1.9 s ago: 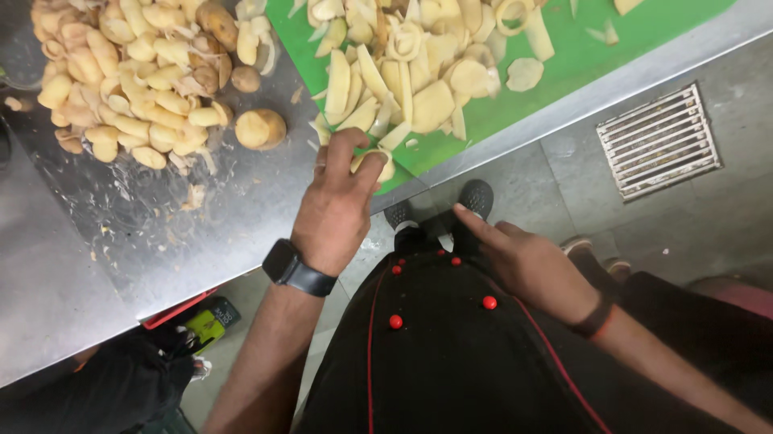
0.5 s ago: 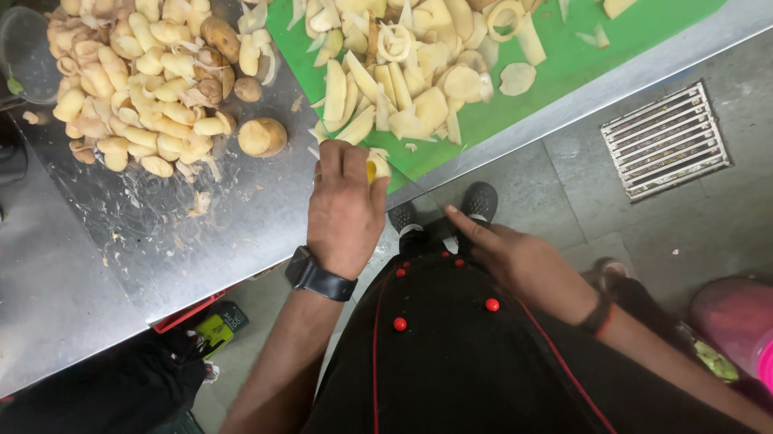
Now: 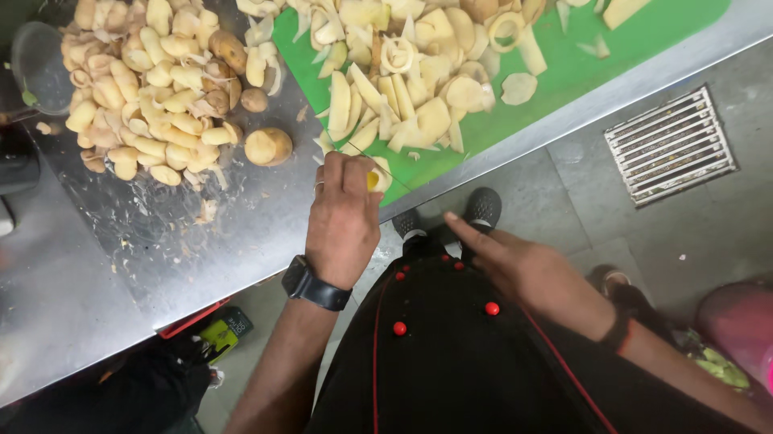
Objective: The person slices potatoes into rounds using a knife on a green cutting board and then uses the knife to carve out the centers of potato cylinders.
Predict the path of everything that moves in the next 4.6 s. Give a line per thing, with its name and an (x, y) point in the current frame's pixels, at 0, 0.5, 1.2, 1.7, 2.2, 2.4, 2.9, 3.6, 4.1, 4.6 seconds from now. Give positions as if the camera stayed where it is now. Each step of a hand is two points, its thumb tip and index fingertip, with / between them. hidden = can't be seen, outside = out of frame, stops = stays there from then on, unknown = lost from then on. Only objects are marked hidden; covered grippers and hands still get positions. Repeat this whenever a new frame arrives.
long kitchen knife: (428, 204) (432, 195) (441, 200) (444, 173) (434, 195) (444, 170) (437, 161) (413, 164) (436, 171) (455, 151)
hollow peeled potato cylinder: (376, 178) (377, 172) (379, 177) (373, 173) (375, 173) (373, 178) (372, 162) (382, 144) (369, 138) (376, 160)
left hand: (375, 194)/(373, 160) (382, 194)/(366, 164) (360, 195)/(372, 172) (385, 186)/(358, 156) (374, 190)/(374, 160) (379, 202)/(367, 161) (376, 181)/(351, 138) (368, 164)/(363, 122) (372, 158)/(348, 109) (392, 173)/(356, 149)
right hand: (483, 264)/(459, 211) (484, 259)/(457, 205) (485, 261)/(459, 207) (494, 243)/(467, 190) (486, 247)/(459, 198) (496, 219)/(469, 172) (490, 222)/(465, 164) (462, 223)/(432, 171) (492, 234)/(467, 181) (497, 223)/(479, 166)

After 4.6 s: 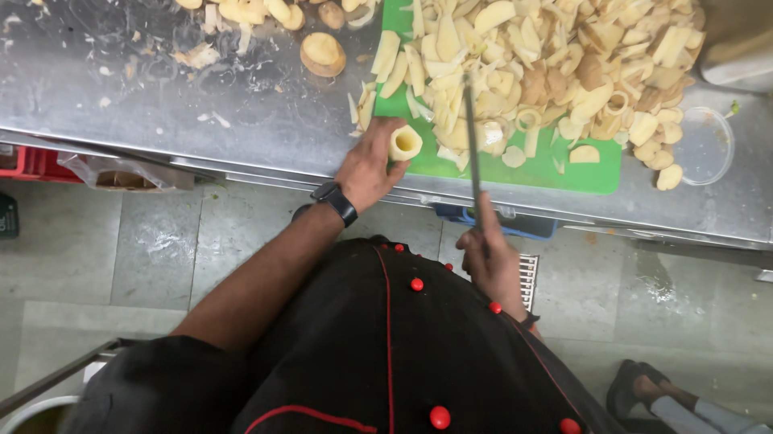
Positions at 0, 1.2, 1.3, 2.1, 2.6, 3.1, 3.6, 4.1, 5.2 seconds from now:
long kitchen knife: (475, 175) (439, 188) (450, 184) (447, 181) (440, 191) (442, 183) (442, 191) (472, 170) (435, 176)
left hand: (404, 163)/(399, 124) (410, 166)/(404, 110) (403, 172)/(397, 118) (407, 164)/(412, 131) (409, 162)/(417, 126) (405, 164)/(417, 131) (406, 162)/(419, 129) (397, 161)/(403, 113) (407, 156)/(399, 110)
right hand: (470, 242)/(486, 194) (446, 246)/(454, 199) (448, 246)/(461, 198) (447, 245)/(464, 196) (442, 254)/(453, 209) (441, 248)/(457, 199) (440, 259)/(454, 210) (464, 236)/(485, 190) (441, 240)/(450, 193)

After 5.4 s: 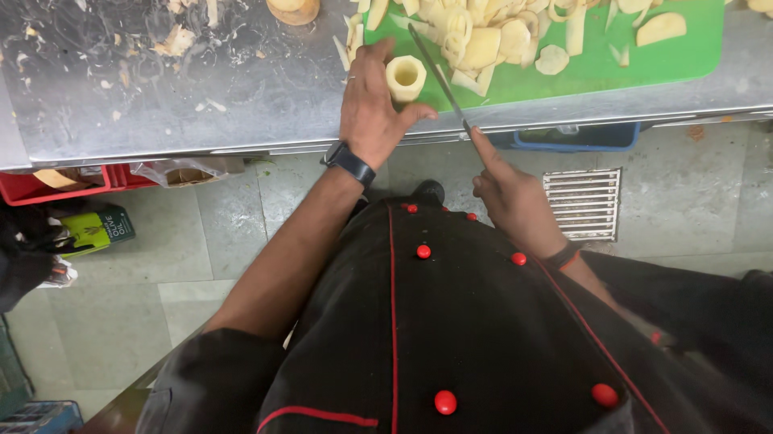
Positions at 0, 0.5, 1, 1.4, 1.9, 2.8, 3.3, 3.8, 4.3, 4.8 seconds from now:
long kitchen knife: (460, 115) (463, 123) (481, 112) (515, 99) (456, 134) (459, 108) (476, 137) (536, 113) (483, 131) (460, 132)
hollow peeled potato cylinder: (405, 78) (416, 80) (419, 85) (389, 19) outside (426, 51) (417, 57) (404, 58) (420, 87) (424, 79)
left hand: (431, 108)/(389, 37) (420, 120)/(411, 42) (415, 108)/(409, 70) outside outside (417, 62)/(421, 27) (413, 79)/(415, 31) (372, 28)/(400, 23) (424, 107)/(416, 67) (422, 95)/(414, 57)
right hand: (475, 185)/(478, 127) (478, 188)/(483, 130) (493, 184)/(505, 123) (511, 180)/(530, 115) (480, 197)/(477, 137) (468, 172)/(470, 108) (496, 217)/(499, 155) (537, 199)/(556, 134) (493, 204)/(500, 146) (476, 202)/(477, 145)

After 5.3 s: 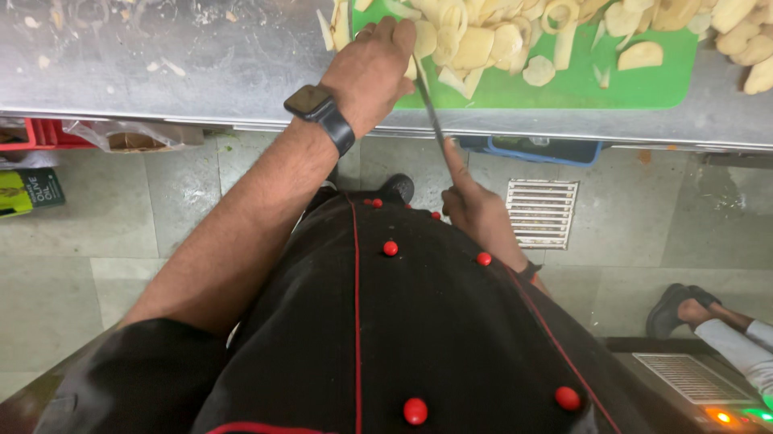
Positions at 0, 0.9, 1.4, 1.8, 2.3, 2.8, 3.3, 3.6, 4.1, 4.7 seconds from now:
long kitchen knife: (436, 127) (436, 125) (574, 80) (611, 144) (714, 179) (682, 115) (434, 103) (415, 114) (409, 116) (437, 107)
hollow peeled potato cylinder: (408, 69) (410, 63) (356, 64) outside (757, 38) (483, 69) (347, 65) (363, 59) (370, 63) (330, 54)
left hand: (405, 81)/(400, 39) (404, 82)/(402, 38) (329, 27)/(360, 32) outside (710, 128)/outside (508, 117)/(471, 26) (371, 87)/(338, 43) (376, 84)/(356, 44) (374, 85)/(365, 40) (321, 18)/(317, 1)
right hand: (447, 198)/(449, 140) (446, 199)/(451, 142) (554, 168)/(589, 97) (581, 221)/(624, 166) (646, 249)/(709, 204) (648, 211)/(697, 143) (471, 169)/(457, 108) (452, 181)/(439, 125) (436, 178)/(428, 123) (462, 183)/(459, 115)

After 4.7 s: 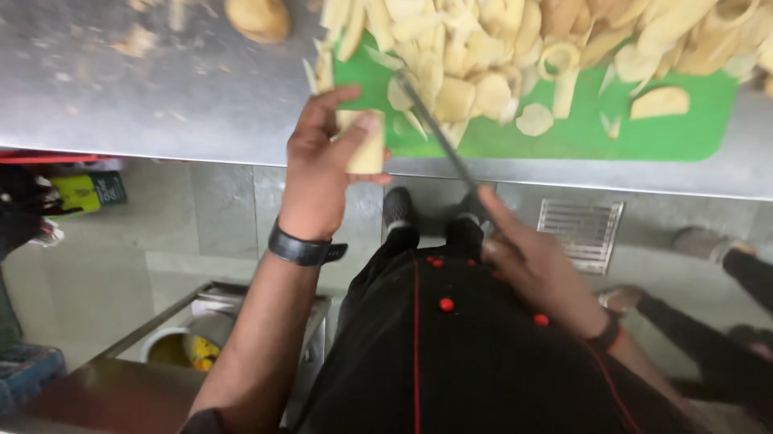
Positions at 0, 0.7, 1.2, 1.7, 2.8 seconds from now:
long kitchen knife: (463, 172) (705, 211) outside outside outside
hollow peeled potato cylinder: (361, 142) (458, 109) (682, 67) hidden outside
left hand: (353, 117)/(350, 94) (419, 56)/(449, 59) (665, 112)/(655, 18) unknown
right hand: (487, 246)/(485, 182) (664, 297)/(715, 231) outside outside outside

